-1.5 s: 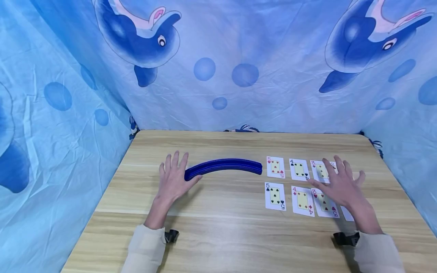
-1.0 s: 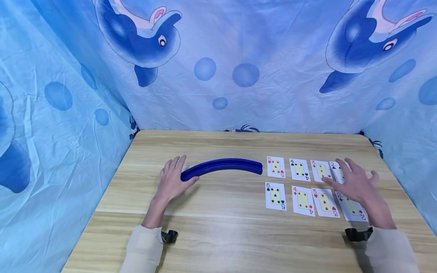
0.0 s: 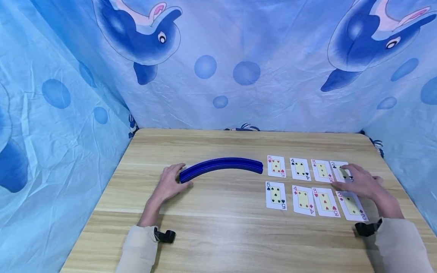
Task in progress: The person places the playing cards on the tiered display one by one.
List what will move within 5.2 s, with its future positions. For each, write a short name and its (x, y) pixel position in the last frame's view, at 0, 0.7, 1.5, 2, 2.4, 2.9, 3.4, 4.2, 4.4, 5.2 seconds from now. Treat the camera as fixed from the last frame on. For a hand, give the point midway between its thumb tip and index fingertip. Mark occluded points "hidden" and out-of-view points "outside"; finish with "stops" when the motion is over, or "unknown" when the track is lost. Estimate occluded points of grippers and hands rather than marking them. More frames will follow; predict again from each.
two of spades playing card: (342, 172) (340, 171) (341, 169) (343, 171) (342, 172) (343, 172) (347, 173) (351, 173) (354, 174) (335, 167)
right hand: (337, 175) (338, 177) (339, 176) (341, 178) (341, 179) (341, 177) (346, 172) (360, 168) (365, 169) (345, 165)

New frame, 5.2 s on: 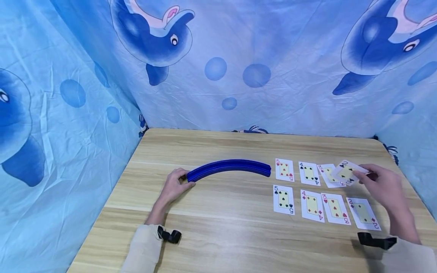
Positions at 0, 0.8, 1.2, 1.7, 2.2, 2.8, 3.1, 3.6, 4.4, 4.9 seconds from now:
two of spades playing card: (347, 173) (294, 164) (277, 164) (260, 164) (250, 165) (234, 163) (223, 162) (208, 161) (199, 161) (198, 163)
right hand: (356, 171) (299, 161) (281, 161) (263, 160) (250, 158) (234, 154) (225, 153) (210, 152) (199, 153) (199, 154)

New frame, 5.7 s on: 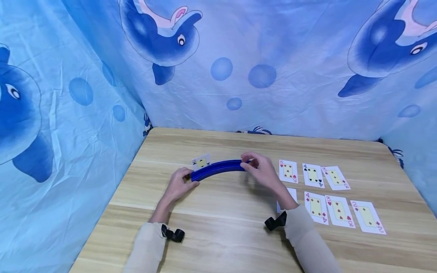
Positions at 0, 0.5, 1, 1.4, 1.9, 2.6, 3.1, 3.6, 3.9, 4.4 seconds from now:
right hand: (237, 160) (266, 166) (297, 173) (316, 176) (342, 184) (363, 196) (368, 211) (365, 216) (364, 218) (362, 219)

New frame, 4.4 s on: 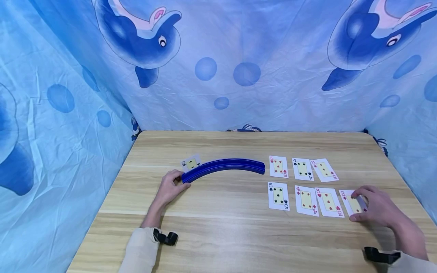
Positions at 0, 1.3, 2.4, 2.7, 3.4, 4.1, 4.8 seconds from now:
two of diamonds playing card: (357, 206) (359, 206) (368, 204) (369, 202) (360, 191) (331, 180) (301, 169)
right hand: (350, 209) (354, 204) (377, 197) (378, 197) (374, 189) (342, 177) (306, 166)

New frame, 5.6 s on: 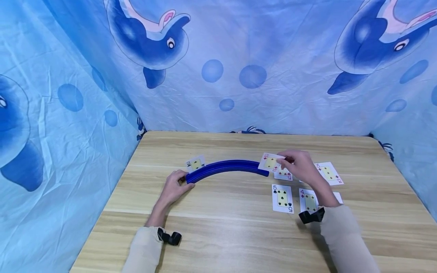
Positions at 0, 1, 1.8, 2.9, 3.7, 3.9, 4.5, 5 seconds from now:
two of diamonds playing card: (271, 162) (236, 160) (207, 167) (196, 173) stops
right hand: (274, 160) (237, 157) (207, 162) (195, 169) (214, 164) (223, 166) (254, 170) (280, 169)

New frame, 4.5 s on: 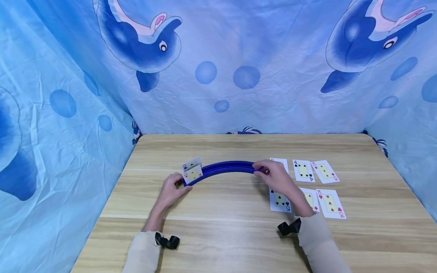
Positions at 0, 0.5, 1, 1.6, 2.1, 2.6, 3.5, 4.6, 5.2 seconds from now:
right hand: (250, 170) (276, 168) (302, 165) (319, 167) (319, 172) (319, 176) (319, 177) (320, 178) (323, 169)

